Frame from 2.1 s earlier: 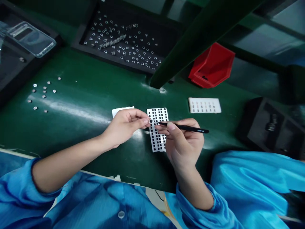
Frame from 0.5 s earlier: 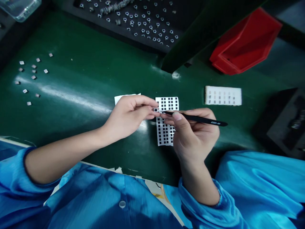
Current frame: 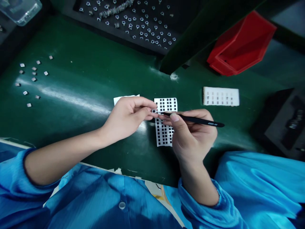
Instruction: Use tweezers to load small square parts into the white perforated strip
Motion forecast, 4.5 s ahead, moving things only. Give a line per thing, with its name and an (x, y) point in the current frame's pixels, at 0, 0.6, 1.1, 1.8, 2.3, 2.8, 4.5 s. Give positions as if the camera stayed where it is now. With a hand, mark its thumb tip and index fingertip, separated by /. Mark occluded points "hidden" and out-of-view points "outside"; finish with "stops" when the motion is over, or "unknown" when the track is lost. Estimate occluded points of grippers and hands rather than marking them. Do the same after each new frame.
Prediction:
black tweezers: (192, 119) (192, 119) (192, 119) (196, 121) (196, 122) (192, 123) (278, 112)
left hand: (154, 108)/(160, 109) (154, 109)/(160, 110) (154, 116)/(163, 112) (160, 113)/(158, 107) (158, 106)/(151, 97) (158, 104)/(155, 104) outside
right hand: (171, 114)/(182, 114) (171, 114)/(182, 115) (174, 115)/(183, 115) (176, 116)/(187, 116) (176, 118)/(187, 117) (172, 120)/(182, 119) (258, 98)/(246, 103)

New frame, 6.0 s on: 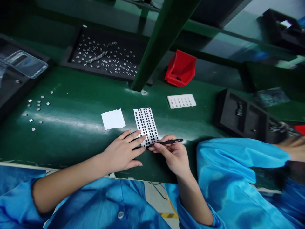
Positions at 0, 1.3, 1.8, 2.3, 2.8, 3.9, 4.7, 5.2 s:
black tweezers: (164, 142) (158, 125) (158, 127) (162, 125) (167, 120) (165, 120) stops
small black square sticker with white edge: hidden (133, 132) (132, 134) (135, 134) (142, 122) (142, 123) (139, 121) (139, 122)
left hand: (141, 164)/(144, 149) outside (40, 140)/(44, 141) (139, 118)/(131, 118) (136, 119)/(137, 118) (138, 122)/(138, 117) (138, 121)/(136, 119) (138, 119)/(136, 117)
right hand: (155, 143)/(160, 142) (144, 129)/(150, 126) (144, 132)/(151, 129) (150, 128)/(157, 126) (154, 118)/(165, 118) (153, 119)/(164, 120) (152, 120)/(162, 118) (152, 120)/(161, 118)

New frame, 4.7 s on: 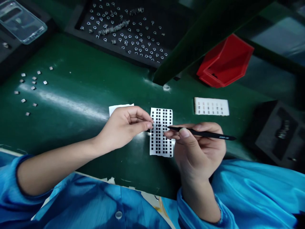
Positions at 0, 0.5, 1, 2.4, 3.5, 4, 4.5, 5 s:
black tweezers: (199, 133) (200, 133) (195, 133) (195, 130) (222, 130) (220, 130) (215, 130) (201, 130)
small black square sticker with white edge: (158, 126) (158, 127) (156, 127) (157, 125) (182, 122) (179, 122) (174, 124) (163, 125)
left hand: (157, 125)/(154, 122) (157, 122)/(155, 119) (156, 126)/(153, 119) (153, 121)/(157, 120) (153, 135)/(176, 107) (158, 135)/(170, 123) (155, 124)/(155, 125) (156, 125)/(155, 123)
right hand: (180, 129)/(196, 129) (180, 130)/(195, 130) (176, 129)/(190, 130) (175, 126)/(189, 126) (205, 124)/(218, 125) (205, 125)/(219, 125) (199, 126)/(212, 126) (185, 128)/(197, 127)

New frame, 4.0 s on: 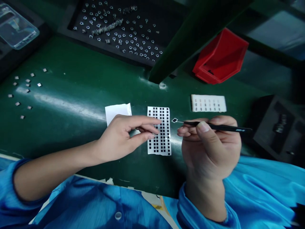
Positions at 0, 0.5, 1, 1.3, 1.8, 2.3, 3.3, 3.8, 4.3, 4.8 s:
black tweezers: (214, 127) (209, 127) (196, 128) (194, 128) (182, 123) (179, 123) (178, 123) (179, 123) (180, 124) (184, 126)
small black square sticker with white edge: (174, 120) (170, 122) (159, 124) (156, 123) (150, 125) (149, 125) (148, 125) (148, 125) (147, 124) hidden
left hand: (154, 134)/(165, 122) (151, 123)/(151, 124) (152, 124)/(151, 122) (151, 114)/(151, 117) (150, 113)/(153, 121) (149, 112)/(152, 120) (150, 113)/(154, 120) (149, 114)/(153, 119) (148, 119)/(151, 120) (153, 126)/(146, 125)
right hand: (199, 122)/(214, 122) (194, 124)/(207, 123) (180, 126)/(193, 124) (177, 124)/(189, 124) (166, 124)/(179, 119) (166, 123)/(176, 119) (164, 123)/(175, 120) (163, 123)/(175, 120) (163, 123)/(177, 121) (169, 124)/(178, 123)

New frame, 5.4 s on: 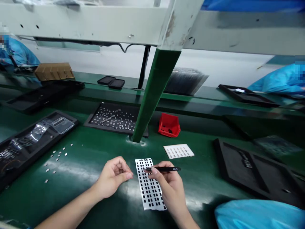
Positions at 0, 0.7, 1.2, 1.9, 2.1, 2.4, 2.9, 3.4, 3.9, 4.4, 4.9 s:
black tweezers: (162, 169) (163, 167) (164, 168) (163, 176) (165, 176) (170, 171) (172, 182) (168, 198) (168, 199) (152, 166) (148, 170)
small square metal part: hidden hidden hidden hidden hidden hidden (98, 171) (109, 175) (120, 178) (132, 182) (128, 173)
left hand: (135, 172)/(126, 171) (121, 122)/(119, 120) (118, 118)/(117, 118) (51, 171)/(51, 172) (56, 171)/(56, 172) (59, 169)/(56, 171) (96, 170)/(99, 171) (139, 209)/(140, 208) (138, 210)/(141, 214) (132, 181)/(133, 181) (128, 173)/(127, 172)
right hand: (153, 166)/(158, 166) (154, 165)/(155, 167) (154, 166)/(155, 167) (148, 174)/(155, 172) (148, 174)/(155, 171) (155, 168)/(161, 167) (158, 180)/(165, 179) (154, 197)/(161, 197) (155, 199)/(163, 198) (143, 168)/(155, 164) (139, 171)/(149, 168)

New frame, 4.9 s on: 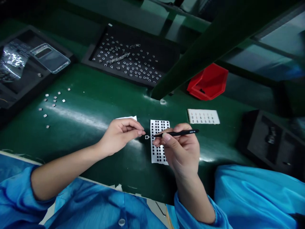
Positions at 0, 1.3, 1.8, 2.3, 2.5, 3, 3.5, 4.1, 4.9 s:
black tweezers: (174, 134) (170, 136) (170, 136) (170, 137) (169, 137) (169, 137) (172, 138) (184, 138) (189, 137)
small square metal part: (144, 133) (143, 131) (142, 132) (142, 132) (141, 132) (142, 132) (145, 131) (141, 137) (135, 68)
small black square sticker with white edge: (147, 137) (143, 131) (143, 132) (142, 132) (141, 132) (142, 132) (144, 131) hidden hidden
left hand: (145, 133)/(143, 132) (142, 113)/(144, 124) (141, 111)/(145, 125) (139, 110)/(144, 125) (139, 111)/(144, 125) (140, 115)/(144, 125) (144, 128)/(145, 131) (147, 135)/(139, 141) (139, 67)/(136, 70)
right hand: (162, 133)/(174, 131) (156, 132)/(171, 133) (156, 132)/(170, 133) (155, 133)/(169, 134) (155, 133)/(169, 134) (155, 132)/(168, 134) (158, 133)/(172, 135) (168, 133)/(183, 136) (180, 132)/(181, 134)

